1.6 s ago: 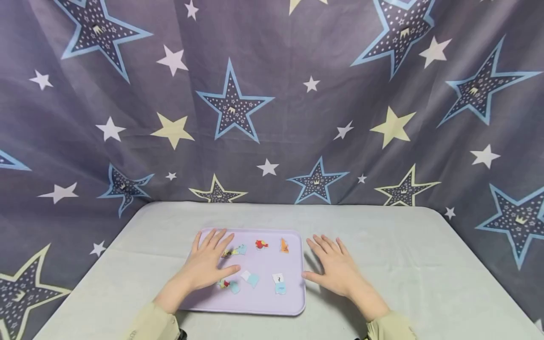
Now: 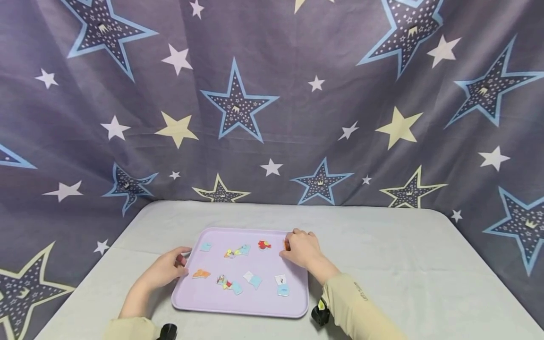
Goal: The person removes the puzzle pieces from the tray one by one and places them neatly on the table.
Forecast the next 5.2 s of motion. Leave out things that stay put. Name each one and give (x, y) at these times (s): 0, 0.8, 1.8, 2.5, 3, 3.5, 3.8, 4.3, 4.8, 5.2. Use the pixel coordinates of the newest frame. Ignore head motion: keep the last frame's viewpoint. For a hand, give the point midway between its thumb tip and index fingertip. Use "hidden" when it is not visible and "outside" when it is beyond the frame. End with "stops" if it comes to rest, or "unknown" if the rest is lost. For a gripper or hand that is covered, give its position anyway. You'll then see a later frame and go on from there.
orange puzzle piece: (286, 245) (281, 248) (285, 244) (310, 244) (320, 247) stops
right hand: (279, 250) (278, 250) (283, 244) (306, 242) (316, 246) (316, 248) (315, 247) (313, 245) (287, 240) (270, 241)

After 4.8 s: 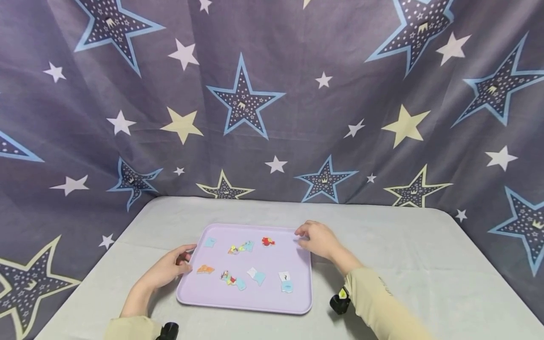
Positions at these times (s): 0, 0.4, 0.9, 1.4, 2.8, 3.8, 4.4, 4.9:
red puzzle piece: (268, 242) (268, 242) (267, 241) (267, 241) (270, 243) (293, 239) (320, 239) (338, 242)
right hand: (292, 237) (274, 238) (263, 241) (261, 244) (264, 244) (287, 239) (313, 239) (332, 242)

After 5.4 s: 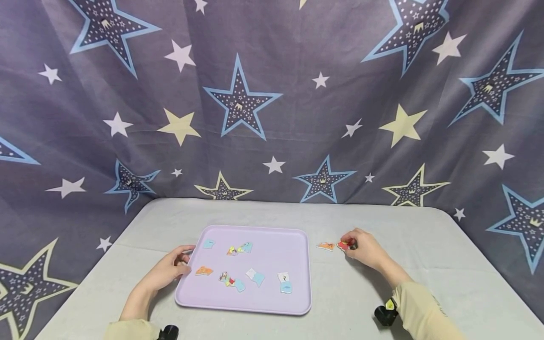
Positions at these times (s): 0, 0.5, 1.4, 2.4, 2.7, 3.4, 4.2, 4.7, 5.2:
yellow and blue puzzle piece: (240, 248) (240, 248) (240, 248) (240, 248) (240, 248) (239, 250) (243, 250) (249, 249) (260, 247)
right hand: (338, 245) (338, 245) (312, 237) (253, 244) (248, 245) (240, 247) (243, 249) (249, 247) (260, 244)

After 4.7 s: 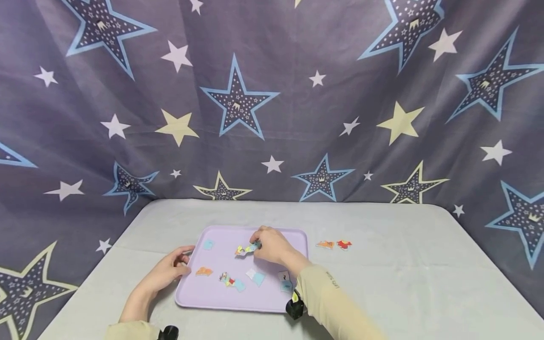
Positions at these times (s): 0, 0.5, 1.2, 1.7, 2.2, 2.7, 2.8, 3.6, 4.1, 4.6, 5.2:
yellow and blue puzzle piece: (248, 248) (259, 246) (280, 244) (307, 240) (327, 240) (347, 242) (350, 242) (366, 244) stops
right hand: (249, 247) (259, 244) (280, 242) (307, 239) (326, 238) (348, 239) (351, 239) (367, 243) (367, 243) (367, 244) (355, 236)

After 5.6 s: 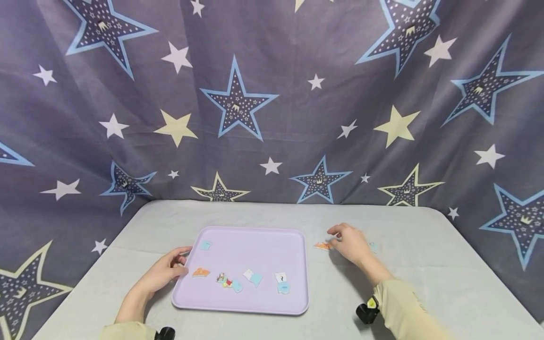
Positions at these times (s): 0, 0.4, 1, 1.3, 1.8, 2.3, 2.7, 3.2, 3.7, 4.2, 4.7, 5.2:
light blue puzzle piece: (206, 246) (206, 246) (206, 246) (206, 246) (206, 246) (206, 246) (205, 246) (205, 245) (206, 246) (212, 241) (223, 234) (243, 232)
right hand: (324, 235) (296, 236) (260, 242) (244, 245) (222, 249) (205, 248) (204, 247) (201, 246) (204, 246) (209, 240) (219, 234) (237, 232)

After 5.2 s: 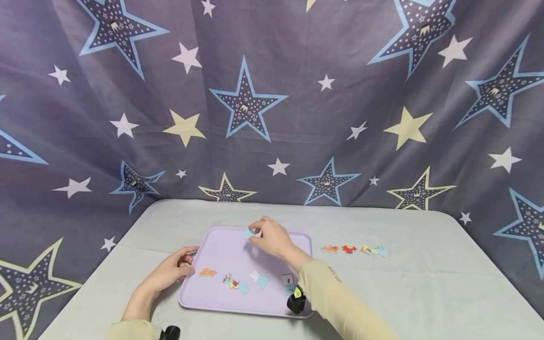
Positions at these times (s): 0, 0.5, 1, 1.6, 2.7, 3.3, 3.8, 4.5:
light blue puzzle piece: (250, 233) (271, 234) (297, 239) (327, 249) (389, 251) (395, 251) (395, 252) hidden
right hand: (244, 233) (266, 233) (292, 237) (322, 247) (384, 250) (391, 251) (391, 251) (361, 248)

